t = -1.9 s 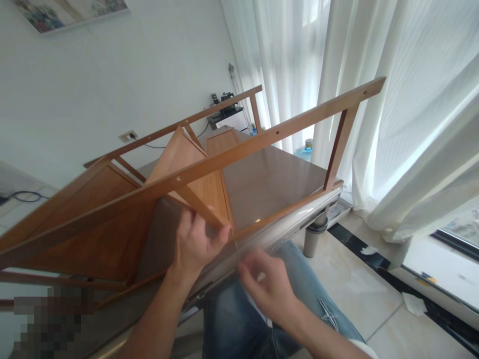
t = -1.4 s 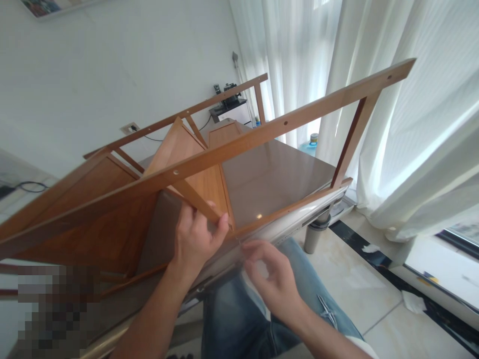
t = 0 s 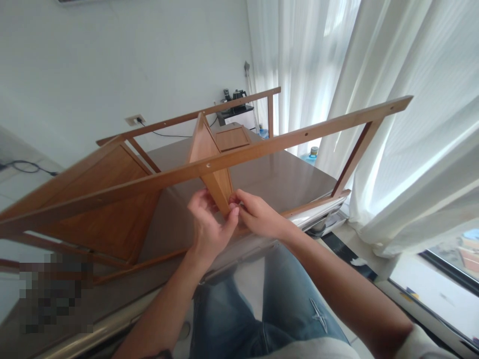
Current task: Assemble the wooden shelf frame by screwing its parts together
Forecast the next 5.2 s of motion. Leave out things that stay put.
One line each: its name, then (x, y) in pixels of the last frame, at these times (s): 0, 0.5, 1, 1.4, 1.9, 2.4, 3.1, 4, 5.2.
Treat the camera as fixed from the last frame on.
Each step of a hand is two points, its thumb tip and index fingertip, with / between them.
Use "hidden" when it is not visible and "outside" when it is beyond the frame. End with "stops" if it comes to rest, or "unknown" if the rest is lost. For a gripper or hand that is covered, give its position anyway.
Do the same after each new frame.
wooden shelf frame: (216, 185) (221, 187) (229, 184) (234, 178) (234, 178) (230, 179) (211, 137) (179, 107) (178, 108)
left hand: (237, 207)/(211, 191) (240, 206)/(223, 194) (245, 201)/(227, 192) (248, 196)/(233, 187) (248, 198)/(234, 185) (245, 195)/(233, 183) (227, 150)/(224, 152) (194, 98)/(205, 118) (199, 99)/(206, 122)
right hand: (236, 207)/(234, 210) (251, 215)/(250, 215) (246, 230)/(249, 233) (252, 225)/(252, 229) (252, 226)/(253, 232) (251, 229)/(251, 231) (246, 207)/(250, 217) (241, 180)/(235, 181) (227, 199)/(227, 206)

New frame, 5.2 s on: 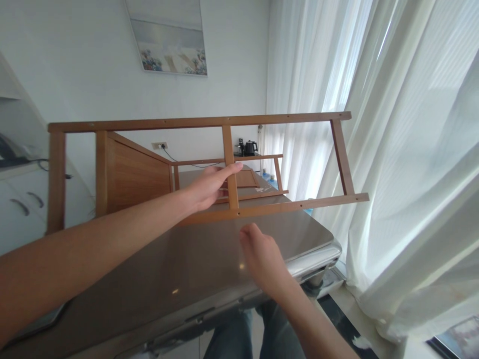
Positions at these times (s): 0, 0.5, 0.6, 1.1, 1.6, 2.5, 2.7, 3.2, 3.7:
wooden shelf frame: (230, 165) (232, 169) (233, 170) (235, 171) stops
left hand: (246, 164)/(242, 174) (249, 171)/(245, 179) stops
right hand: (245, 233)/(242, 239) (239, 226)/(237, 240) (239, 225)/(238, 241) (239, 224)/(239, 241) (244, 225)/(243, 242) (253, 236)/(249, 234) (252, 228)/(249, 223) (246, 222)/(245, 224) (247, 223)/(243, 224)

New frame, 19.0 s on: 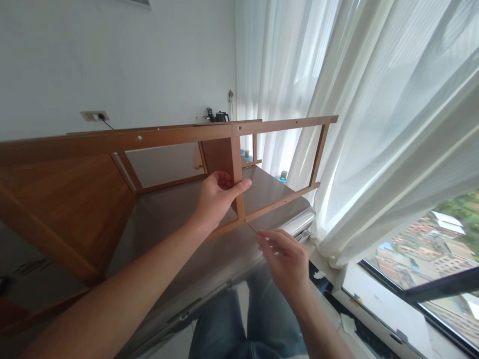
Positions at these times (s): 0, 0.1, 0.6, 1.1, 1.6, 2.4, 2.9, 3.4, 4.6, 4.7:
small metal hex key: (252, 228) (251, 229) (247, 230) (242, 232) stops
left hand: (251, 181)/(236, 181) (250, 183)/(235, 183) (246, 186)/(233, 183) (242, 187)/(229, 184) (242, 188)/(229, 185) stops
right hand: (262, 239)/(257, 237) (262, 237)/(257, 238) (255, 241)/(251, 238) (247, 247)/(243, 239) (243, 249)/(239, 241) (245, 242)/(242, 241) (248, 242)/(247, 235) (247, 242)/(247, 240) (240, 237)/(245, 231) (240, 236)/(244, 230)

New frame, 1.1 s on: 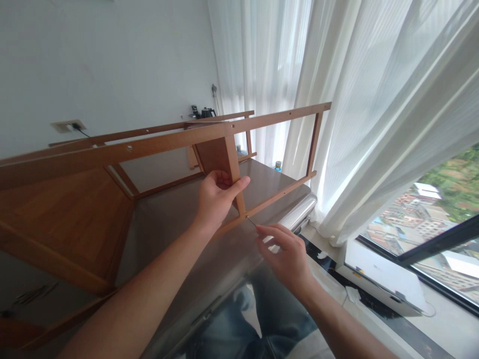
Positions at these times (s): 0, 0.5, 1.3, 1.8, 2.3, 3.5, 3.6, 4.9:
right hand: (260, 237)/(254, 230) (256, 239)/(251, 232) (257, 232)/(254, 232) (260, 232)/(258, 225) (259, 232)/(258, 230) (252, 228)/(254, 222) (252, 227)/(253, 221) (250, 224)/(249, 247)

